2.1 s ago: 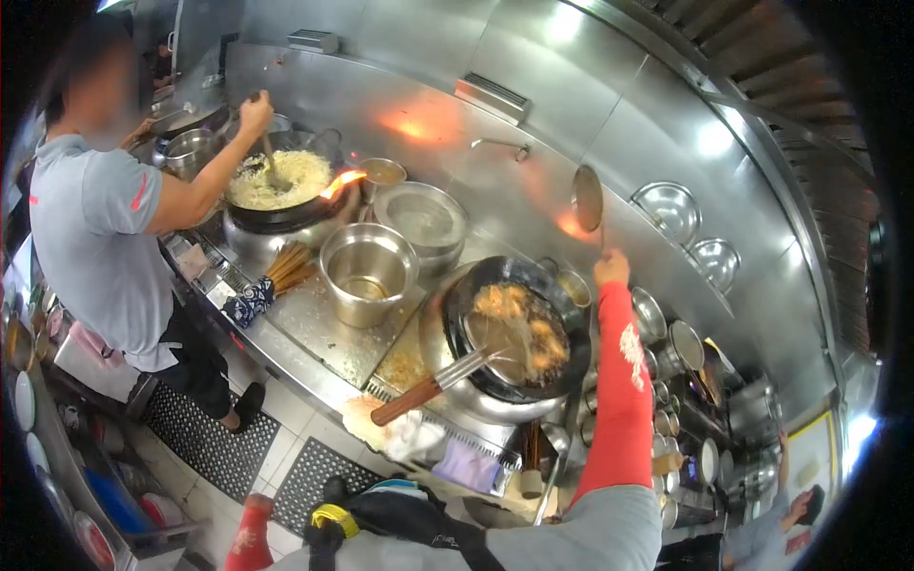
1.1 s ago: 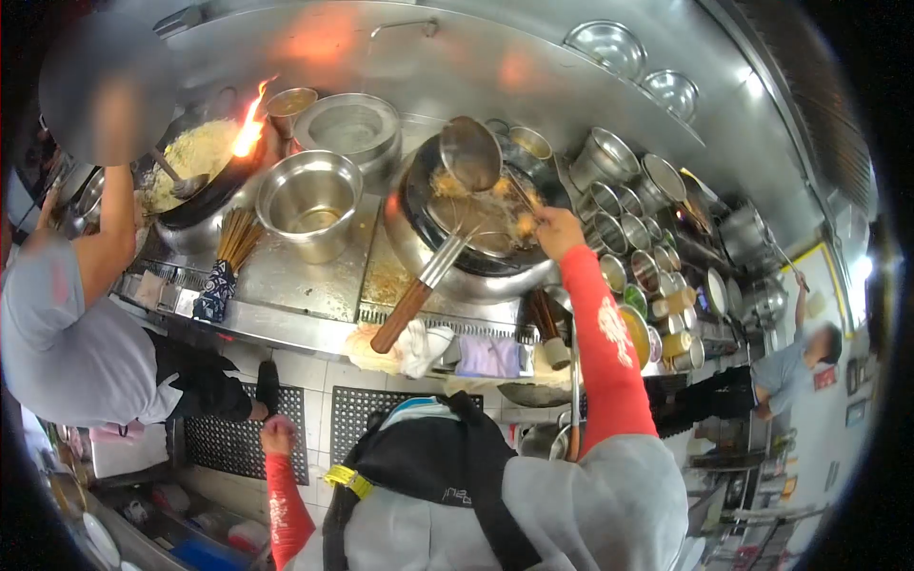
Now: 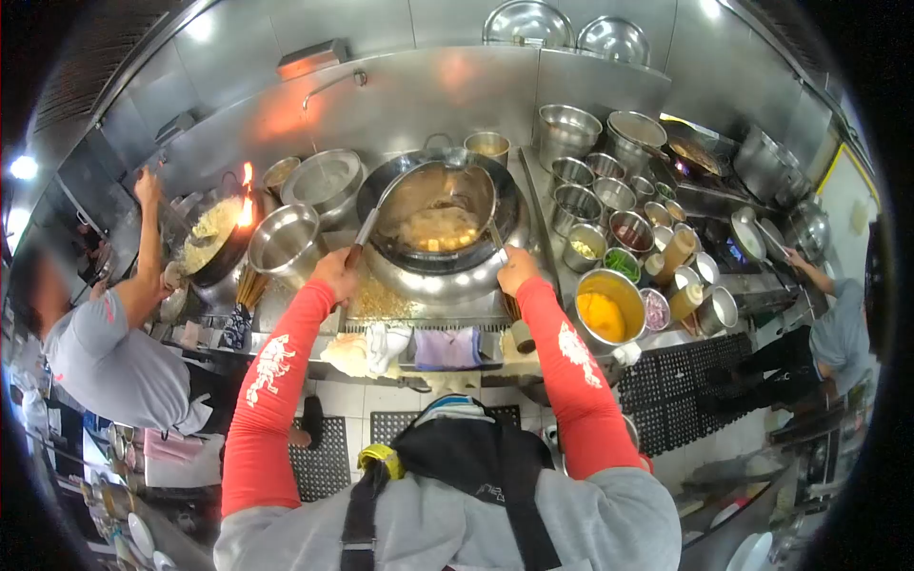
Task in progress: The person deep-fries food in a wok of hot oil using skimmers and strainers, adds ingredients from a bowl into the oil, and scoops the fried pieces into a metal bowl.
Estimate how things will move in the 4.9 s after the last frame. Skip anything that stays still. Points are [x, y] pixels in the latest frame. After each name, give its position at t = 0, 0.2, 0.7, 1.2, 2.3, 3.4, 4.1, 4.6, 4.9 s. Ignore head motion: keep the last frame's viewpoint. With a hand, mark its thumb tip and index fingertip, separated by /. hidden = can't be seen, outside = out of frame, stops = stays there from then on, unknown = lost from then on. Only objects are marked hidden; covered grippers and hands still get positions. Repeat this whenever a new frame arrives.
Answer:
wooden-handled metal strainer: [421, 203] [417, 196] [416, 207] [414, 199] [444, 217] [390, 209] [444, 183] [426, 175] [417, 187]
thin-handled fine mesh skimmer: [470, 194] [474, 197] [475, 192] [479, 197] [493, 159] [282, 240] stops
batch of golden fried cubes: [443, 233] [443, 233] [450, 228] [450, 222] [437, 214] [355, 226] [425, 204] [387, 200] [372, 203]
left hand: [352, 273]/[356, 253] [360, 265]/[365, 256] [381, 260]/[383, 263] [372, 254]/[374, 252] [391, 244]/[400, 248] [360, 295]/[367, 295] [291, 387]/[305, 391] outside outside
right hand: [505, 265]/[503, 260] [505, 266]/[501, 258] [494, 279]/[499, 258] [491, 276]/[496, 257] [477, 260]/[488, 234] [319, 276]/[329, 248] [419, 230]/[414, 229] [381, 205]/[376, 203] [380, 203]/[378, 200]

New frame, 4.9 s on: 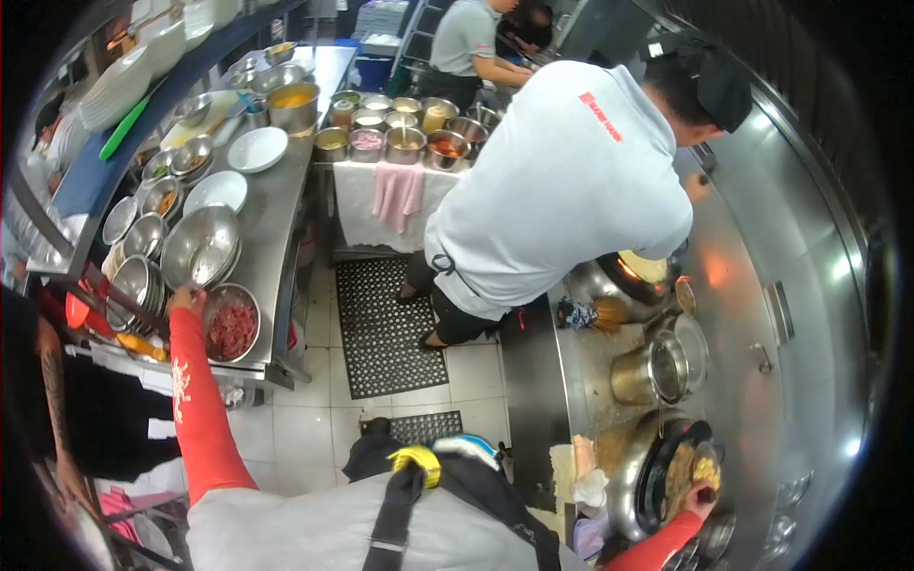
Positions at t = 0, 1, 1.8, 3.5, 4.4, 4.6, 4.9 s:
wooden-handled metal strainer: [700, 471] [707, 488] [686, 462] [630, 436] [636, 448] stops
shallow steel bowl: [200, 247] [570, 441] [661, 465] [202, 246] [401, 551] stops
batch of golden fried cubes: [706, 470] [713, 498] [666, 467] [206, 248] [353, 510] stops
left hand: [189, 284]/[188, 285] [502, 427]/[497, 426] [627, 452]/[625, 448] [189, 279]/[182, 269] [528, 521]/[533, 513] [551, 549]/[559, 539] [554, 527]/[555, 520]
right hand: [710, 486]/[712, 484] [693, 521]/[690, 519] [637, 528]/[636, 527] [583, 494]/[563, 492] [553, 542]/[547, 538] [571, 552]/[561, 546] [543, 559]/[538, 558]

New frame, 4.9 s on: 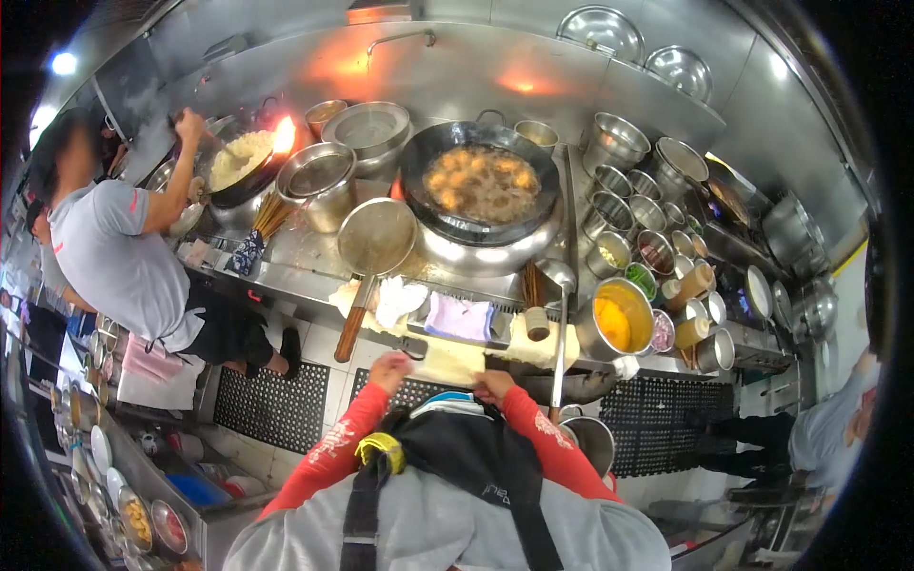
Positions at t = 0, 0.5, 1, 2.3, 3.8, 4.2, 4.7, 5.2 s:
wooden-handled metal strainer: [377, 236] [375, 233] [421, 179] [505, 163] [495, 178] [414, 145] [365, 191] [421, 122]
left hand: [405, 366]/[402, 359] [346, 325]/[354, 321] [329, 312]/[343, 296] [450, 219]/[453, 211] [416, 226]/[424, 223] [343, 254]/[348, 232] [355, 299]/[353, 283] [391, 191]/[394, 184]
right hand: [475, 378]/[475, 382] [506, 426]/[507, 425] [504, 443]/[509, 443] unknown

